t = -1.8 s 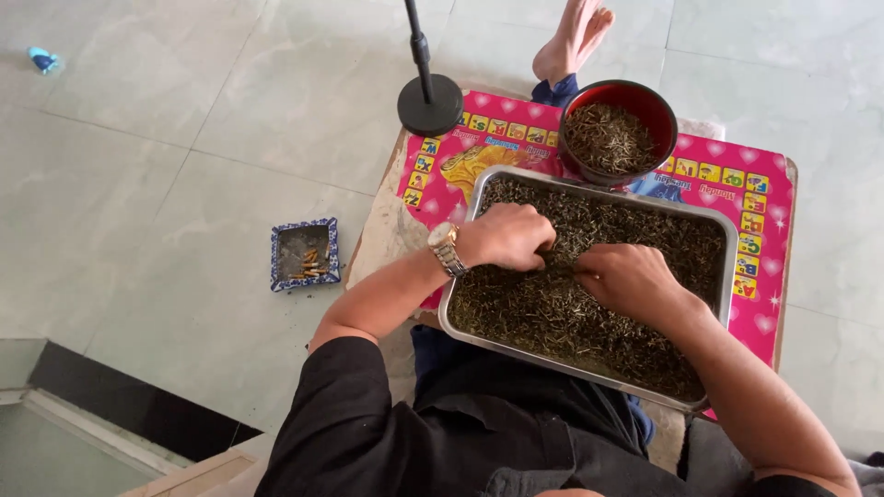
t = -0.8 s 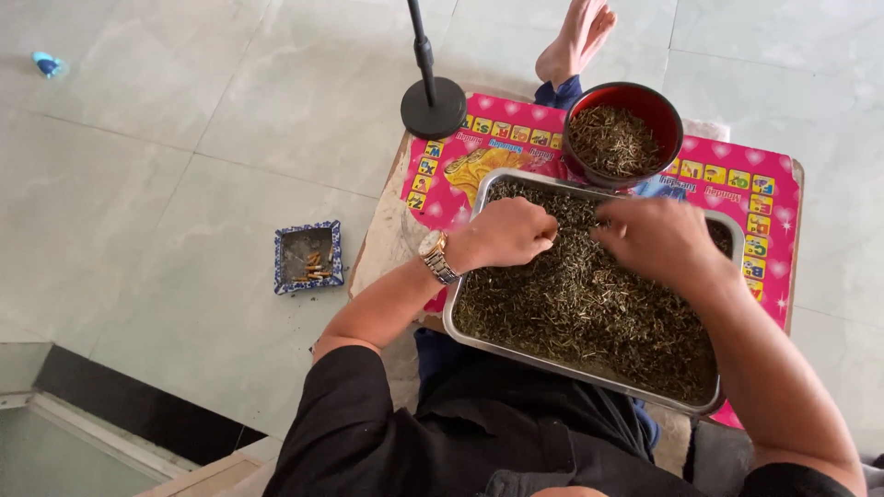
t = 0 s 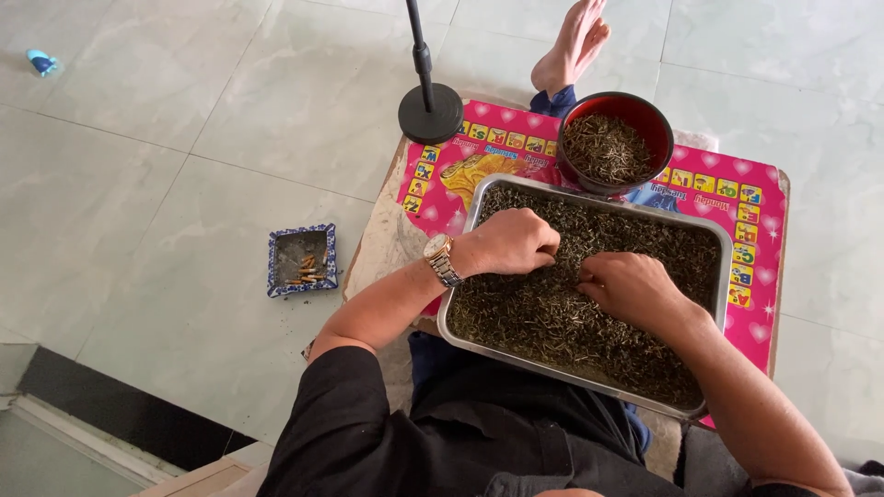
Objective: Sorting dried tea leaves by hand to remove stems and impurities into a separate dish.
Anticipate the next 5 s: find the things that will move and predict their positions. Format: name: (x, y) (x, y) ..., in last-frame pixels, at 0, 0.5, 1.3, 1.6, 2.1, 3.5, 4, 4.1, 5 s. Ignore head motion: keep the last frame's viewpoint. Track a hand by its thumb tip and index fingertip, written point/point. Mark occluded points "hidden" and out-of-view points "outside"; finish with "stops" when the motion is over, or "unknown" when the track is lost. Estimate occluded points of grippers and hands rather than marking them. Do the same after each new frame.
pinch of tea stems: hidden hidden hidden hidden hidden (576, 255) (579, 254) (577, 254) (603, 175)
left hand: (550, 259)/(544, 258) (549, 258)/(544, 259) (548, 254)/(541, 255) (547, 254)/(540, 255) (571, 209)/(559, 218) (557, 257)/(555, 252) (558, 255)/(551, 251) (558, 254)/(550, 250) (556, 242)/(545, 245)
right hand: (589, 284)/(591, 284) (587, 283)/(589, 282) (587, 271)/(588, 267) (585, 275)/(586, 276) (586, 274)/(585, 272) (593, 267)/(592, 272) (588, 263)/(589, 265) (588, 262)/(586, 263) (608, 182)/(608, 181)

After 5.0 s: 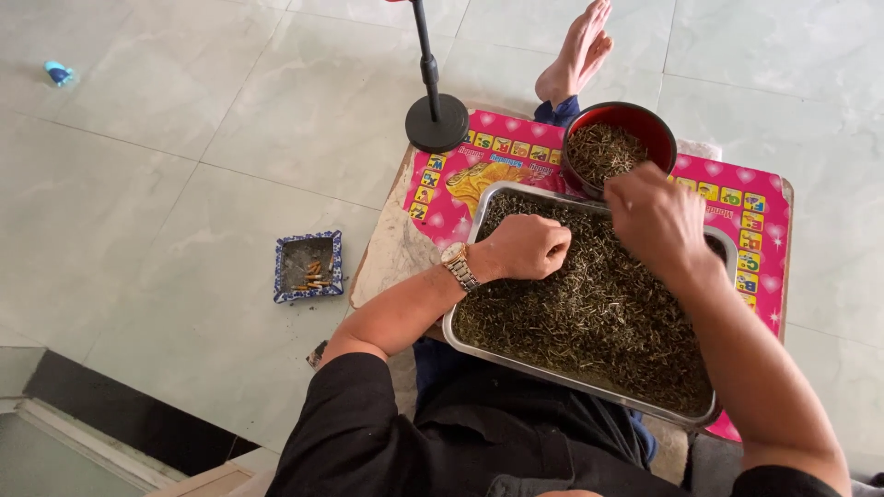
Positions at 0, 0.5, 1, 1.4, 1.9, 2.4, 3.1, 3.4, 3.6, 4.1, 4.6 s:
pinch of tea stems: hidden hidden hidden hidden hidden hidden (580, 253) (586, 254) (591, 254) (612, 160) hidden
left hand: (560, 250)/(549, 253) (557, 263)/(552, 256) (555, 271)/(554, 261) (557, 273)/(553, 263) (557, 273)/(551, 263) (558, 267)/(549, 260) (560, 258)/(551, 252) (562, 257)/(548, 253) (563, 254)/(549, 252) (570, 247)/(556, 247) (561, 261)/(554, 251)
right hand: (613, 193)/(613, 192) (590, 271)/(587, 270) (597, 256)/(601, 261) (623, 152)/(628, 155) (593, 264)/(592, 263) (590, 266)/(596, 270) (595, 261)/(595, 260) (593, 256)/(595, 259) (596, 257)/(599, 261) (618, 163)/(619, 153) (597, 273)/(599, 269)

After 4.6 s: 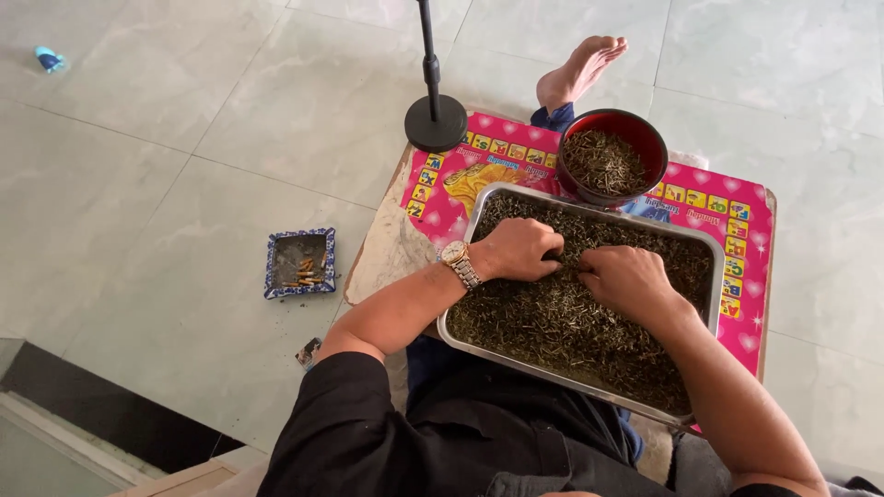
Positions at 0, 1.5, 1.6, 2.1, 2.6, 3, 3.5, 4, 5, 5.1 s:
thin tea stem: hidden hidden hidden hidden (563, 254) (561, 243) (566, 235) (586, 215) hidden hidden
left hand: (554, 264)/(547, 254) (551, 258)/(543, 255) (555, 250)/(546, 254) (558, 251)/(551, 250) (559, 248)/(548, 249) (560, 242)/(547, 245) (566, 229)/(554, 239) (585, 211)/(570, 216) (550, 269)/(546, 264) (552, 268)/(547, 264)
right hand: (589, 277)/(591, 273) (576, 259)/(582, 261) (575, 260)/(580, 261) (572, 269)/(576, 261) (575, 263)/(577, 261) (568, 274)/(570, 262) (567, 273)/(568, 268) (579, 256)/(585, 257) (576, 272)/(581, 272) (575, 271)/(579, 272)

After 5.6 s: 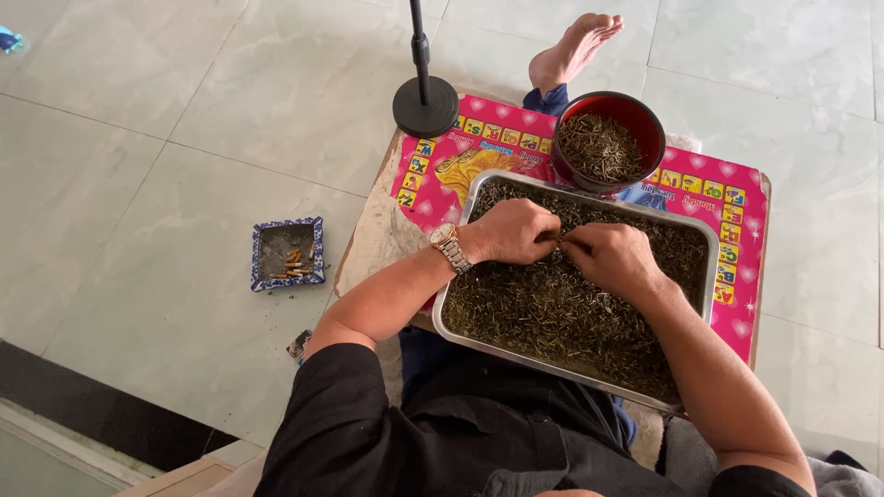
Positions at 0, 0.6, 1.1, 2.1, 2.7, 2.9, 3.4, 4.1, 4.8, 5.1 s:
thin tea stem: hidden hidden hidden (561, 234) (563, 232) (569, 210) (630, 144) hidden hidden hidden
left hand: (552, 242)/(545, 242) (548, 256)/(547, 246) (544, 250)/(538, 241) (552, 235)/(549, 234) (564, 231)/(554, 231) (568, 209)/(560, 215) (626, 145)/(619, 149) (548, 249)/(540, 241) (539, 244)/(535, 237) (549, 230)/(541, 226)
right hand: (570, 247)/(569, 244) (607, 147)/(622, 124) (572, 257)/(575, 253) (569, 251)/(572, 244) (563, 257)/(567, 255) (561, 250)/(566, 248) (560, 250)/(562, 251) (605, 167)/(618, 124) (567, 249)/(574, 245) (571, 241)/(575, 238)

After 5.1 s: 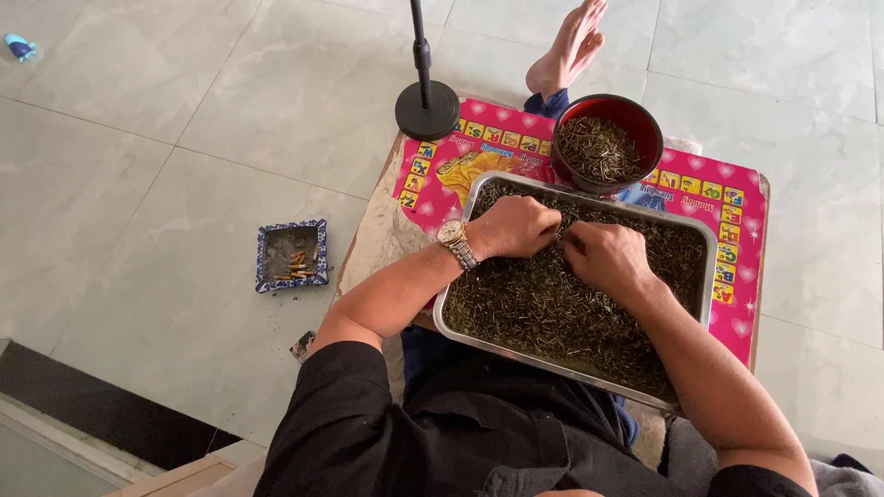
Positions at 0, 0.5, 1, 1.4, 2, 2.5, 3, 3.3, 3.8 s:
pinch of tea stems: (561, 233) (595, 178) hidden hidden hidden hidden hidden hidden hidden
left hand: (550, 235)/(542, 231) (551, 233)/(543, 232) (548, 246)/(545, 234) (552, 236)/(545, 231) (548, 233)/(554, 226) (544, 249)/(542, 241) (547, 243)/(540, 239) (542, 253)/(539, 246) (550, 240)/(546, 236)
right hand: (572, 245)/(576, 243) (601, 170)/(604, 172) (585, 258)/(582, 252) (575, 251)/(577, 250) (574, 244)/(572, 236) (572, 254)/(574, 250) (572, 245)/(573, 244) (571, 244)/(570, 238) (573, 243)/(569, 238)

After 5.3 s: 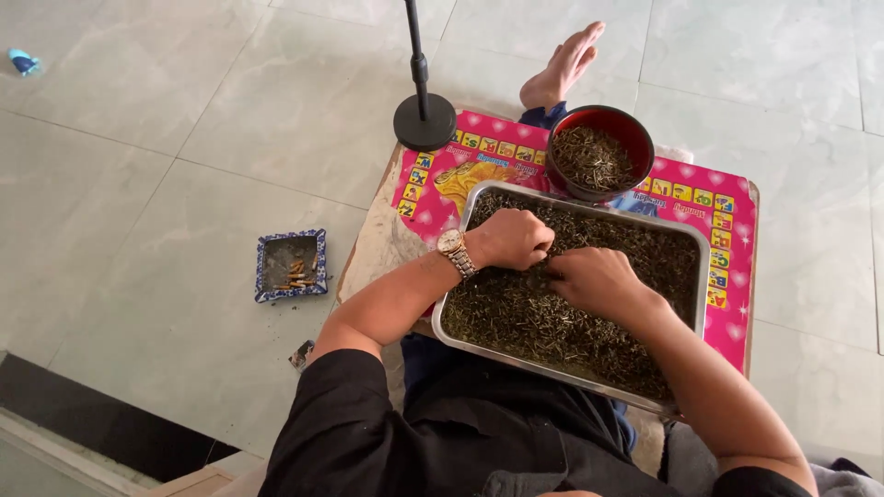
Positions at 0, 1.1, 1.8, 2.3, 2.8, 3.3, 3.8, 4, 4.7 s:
pinch of tea stems: hidden hidden hidden hidden hidden hidden (552, 257) (550, 256) (578, 178)
right hand: (557, 285)/(557, 280) (572, 260)/(577, 262) (570, 269)/(572, 266) (570, 264)/(575, 262) (570, 259)/(576, 258) (608, 174)/(610, 178) (566, 270)/(565, 265) (566, 266)/(565, 264) (580, 187)/(585, 171)

